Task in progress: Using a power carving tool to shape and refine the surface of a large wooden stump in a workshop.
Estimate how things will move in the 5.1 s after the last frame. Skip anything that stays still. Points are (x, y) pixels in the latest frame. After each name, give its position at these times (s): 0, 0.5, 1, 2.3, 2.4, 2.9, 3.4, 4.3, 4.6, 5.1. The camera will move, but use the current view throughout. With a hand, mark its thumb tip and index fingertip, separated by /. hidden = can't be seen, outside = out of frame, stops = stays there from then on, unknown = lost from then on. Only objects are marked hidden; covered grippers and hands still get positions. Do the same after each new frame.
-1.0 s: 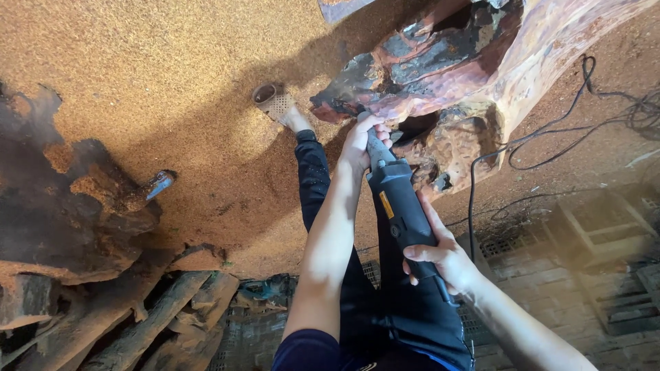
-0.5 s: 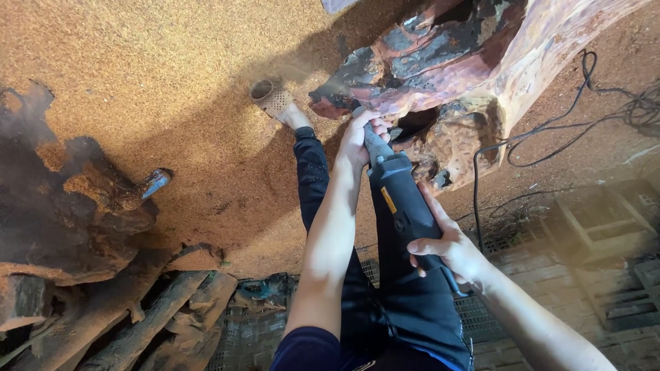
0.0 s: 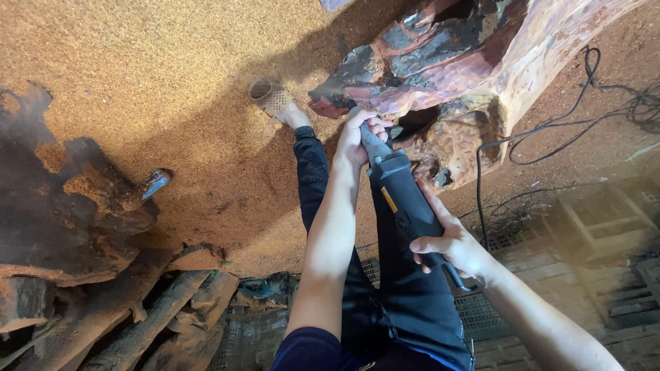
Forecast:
black and grey power carving tool: (403, 202) (409, 217) (408, 194) (405, 181) (406, 182) (413, 195) (510, 162) (520, 154) (516, 157) (511, 166)
left hand: (377, 115)/(369, 120) (396, 124)/(391, 128) (404, 114)/(400, 120) (383, 101)/(378, 107) (382, 101)/(377, 105) (373, 120)/(372, 121) (459, 92)/(454, 95) (442, 93)/(442, 95) (439, 95)/(439, 98) (436, 99)/(433, 102)
right hand: (412, 249)/(418, 186) (421, 280)/(429, 212) (423, 240)/(423, 195) (420, 222)/(421, 169) (422, 223)/(422, 170) (444, 251)/(434, 187) (545, 222)/(537, 155) (572, 200)/(536, 137) (565, 203)/(534, 135) (560, 212)/(531, 148)

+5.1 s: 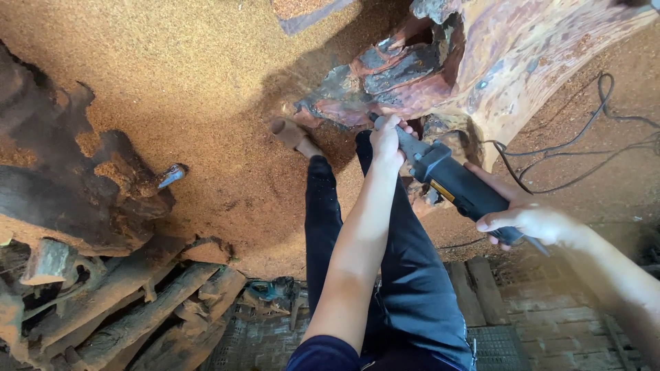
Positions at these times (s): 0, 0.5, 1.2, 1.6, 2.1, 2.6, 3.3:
black and grey power carving tool: (456, 183) (448, 190) (433, 199) (421, 207) (336, 230) (380, 218) (456, 173)
left hand: (400, 117)/(397, 119) (398, 122)/(396, 125) (396, 125)/(395, 129) (395, 131)/(390, 132) (314, 168)/(313, 165) (355, 151)/(353, 149) (404, 112)/(400, 116)
right hand: (479, 228)/(466, 166) (470, 237)/(460, 174) (443, 256)/(447, 195) (427, 263)/(435, 203) (353, 292)/(358, 235) (393, 287)/(393, 226) (478, 220)/(466, 154)

